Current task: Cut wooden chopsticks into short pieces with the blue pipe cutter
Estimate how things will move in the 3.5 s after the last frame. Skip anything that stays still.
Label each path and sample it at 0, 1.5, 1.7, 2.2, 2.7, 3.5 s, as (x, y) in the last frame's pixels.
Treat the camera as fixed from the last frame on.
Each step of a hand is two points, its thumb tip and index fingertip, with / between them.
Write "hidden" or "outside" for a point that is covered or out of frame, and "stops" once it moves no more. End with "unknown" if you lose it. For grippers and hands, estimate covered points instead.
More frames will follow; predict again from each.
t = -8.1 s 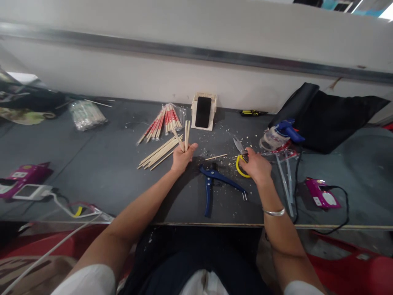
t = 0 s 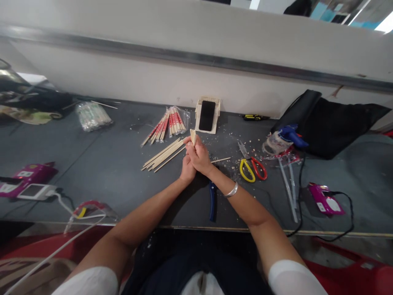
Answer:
left hand: (197, 153)/(199, 152) (196, 152)/(198, 153) (196, 151)/(198, 149) (198, 151)/(198, 155) (195, 158)/(196, 158) (200, 151)/(193, 159)

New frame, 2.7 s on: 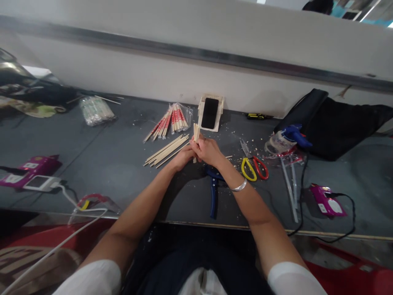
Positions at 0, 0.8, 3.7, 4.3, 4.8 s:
left hand: (197, 155)/(198, 156) (202, 148)/(195, 156) unknown

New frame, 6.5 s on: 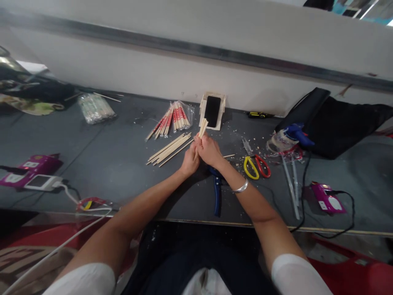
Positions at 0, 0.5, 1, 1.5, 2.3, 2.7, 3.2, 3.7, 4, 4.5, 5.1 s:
bunch of bare wooden chopsticks: (200, 138) (201, 140) (203, 147) (214, 162) (222, 178) (223, 180) (221, 178) (219, 163) (220, 163) (233, 185) (229, 187)
blue pipe cutter: (218, 181) (218, 181) (229, 178) (239, 162) (228, 177) (228, 179) (227, 178) (226, 166) (231, 167) (245, 189) (240, 195)
left hand: (200, 147)/(202, 140) (201, 143)/(197, 153) (207, 152)/(196, 158) (215, 170)/(199, 173) (221, 188)/(206, 188) (222, 190)/(207, 190) (222, 186)/(205, 188) (220, 171)/(204, 177) (222, 171)/(206, 178) (240, 189)/(219, 204) (236, 188)/(215, 204)
right hand: (193, 137)/(194, 137) (204, 163)/(214, 151) (230, 188)/(232, 166) (232, 167)/(230, 151) (228, 179)/(221, 164) (228, 176)/(222, 169) (226, 176)/(223, 173) (222, 171)/(221, 169) (227, 173)/(224, 168) (238, 198)/(237, 198) (233, 205)/(232, 206)

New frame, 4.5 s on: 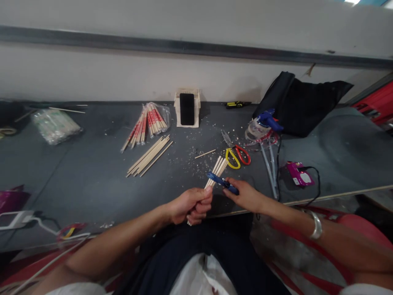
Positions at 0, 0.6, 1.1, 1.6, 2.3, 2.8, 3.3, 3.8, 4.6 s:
bunch of bare wooden chopsticks: (210, 184) (208, 186) (208, 185) (208, 183) (205, 187) (204, 187) (204, 187) (203, 188) (208, 189)
blue pipe cutter: (224, 184) (222, 190) (221, 193) (221, 191) (219, 192) (218, 193) (216, 194) (218, 199) (220, 199)
left hand: (215, 188)/(200, 203) (212, 186)/(197, 204) (211, 187)/(197, 206) (211, 184)/(198, 204) (205, 177)/(196, 205) (203, 176)/(194, 205) (201, 176)/(194, 205) (201, 183)/(191, 210) (206, 184)/(191, 210)
right hand: (221, 191)/(221, 191) (217, 199)/(218, 199) (217, 200)/(217, 204) (216, 199)/(217, 202) (219, 206)/(220, 203) (227, 213)/(211, 201) (216, 207)/(214, 203) (218, 210)/(218, 204) (218, 207)/(218, 205)

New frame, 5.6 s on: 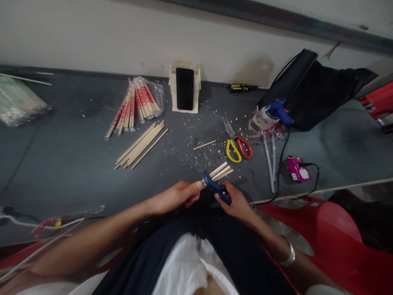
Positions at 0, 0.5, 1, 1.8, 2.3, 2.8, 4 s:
bunch of bare wooden chopsticks: (205, 182) (202, 186) (206, 190) (201, 180) (198, 176) (200, 175) (202, 175)
left hand: (206, 180)/(190, 202) (199, 185)/(189, 208) (205, 190)/(191, 211) (203, 180)/(190, 199) (199, 175)/(199, 188) (200, 174)/(196, 188) (198, 176)/(195, 186)
right hand: (217, 198)/(213, 188) (221, 193)/(209, 175) (225, 195)/(212, 184) (218, 193)/(212, 182) (223, 195)/(215, 184) stops

